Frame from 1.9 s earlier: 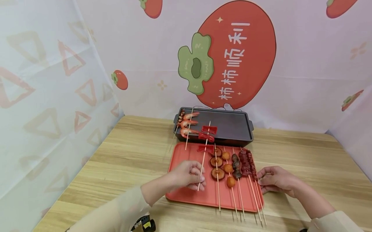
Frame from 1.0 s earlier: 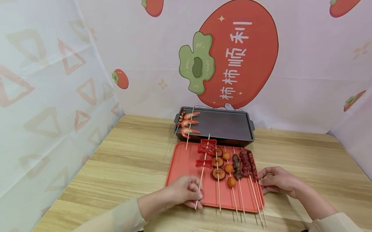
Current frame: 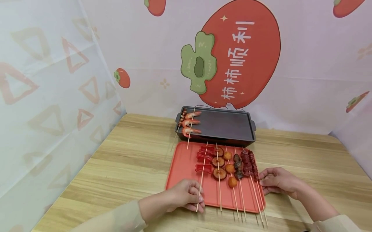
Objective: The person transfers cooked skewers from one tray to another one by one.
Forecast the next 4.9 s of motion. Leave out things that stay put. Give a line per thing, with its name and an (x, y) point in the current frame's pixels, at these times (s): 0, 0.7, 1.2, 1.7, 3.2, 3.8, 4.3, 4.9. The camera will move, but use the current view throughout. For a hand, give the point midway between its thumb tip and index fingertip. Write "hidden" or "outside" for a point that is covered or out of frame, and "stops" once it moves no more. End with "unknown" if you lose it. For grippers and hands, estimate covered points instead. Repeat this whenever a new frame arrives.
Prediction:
left hand: (202, 199) (203, 197) (206, 198) (202, 193) (187, 141) (189, 142) (192, 143) (194, 145)

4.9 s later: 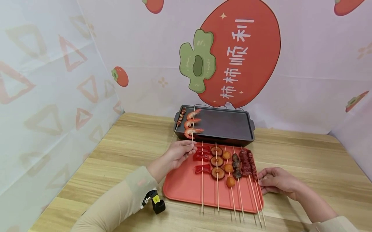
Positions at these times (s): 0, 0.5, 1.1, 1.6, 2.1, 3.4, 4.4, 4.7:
shrimp skewer: (192, 123) (195, 121) (194, 125) (192, 136) (188, 149) (182, 163) (187, 164) (189, 164)
left hand: (193, 144) (193, 146) (192, 155) (189, 168) (183, 182) (177, 201) (185, 199) (187, 200)

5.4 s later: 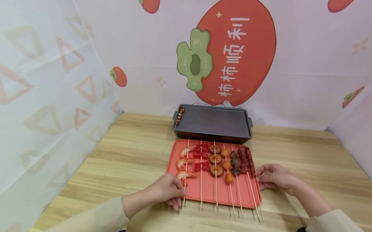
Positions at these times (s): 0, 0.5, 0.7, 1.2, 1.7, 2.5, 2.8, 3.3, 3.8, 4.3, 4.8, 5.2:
brown and white meat skewer: (180, 115) (180, 115) (180, 115) (180, 115) (180, 115) (180, 115) (179, 116) (177, 110) (175, 113) (178, 120) (172, 129) (174, 136)
left hand: (183, 195) (165, 163) (160, 148) (160, 133) (167, 132) (170, 135) (170, 135) (170, 135) (166, 140) (166, 150) (163, 161) (162, 171)

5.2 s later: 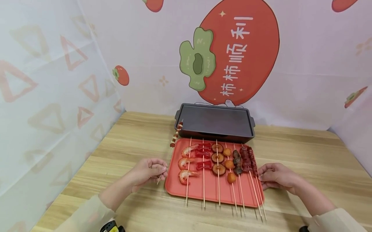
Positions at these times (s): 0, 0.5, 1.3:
brown and white meat skewer: (177, 135) (177, 144) (175, 151)
left hand: (164, 170) (163, 178) (161, 187)

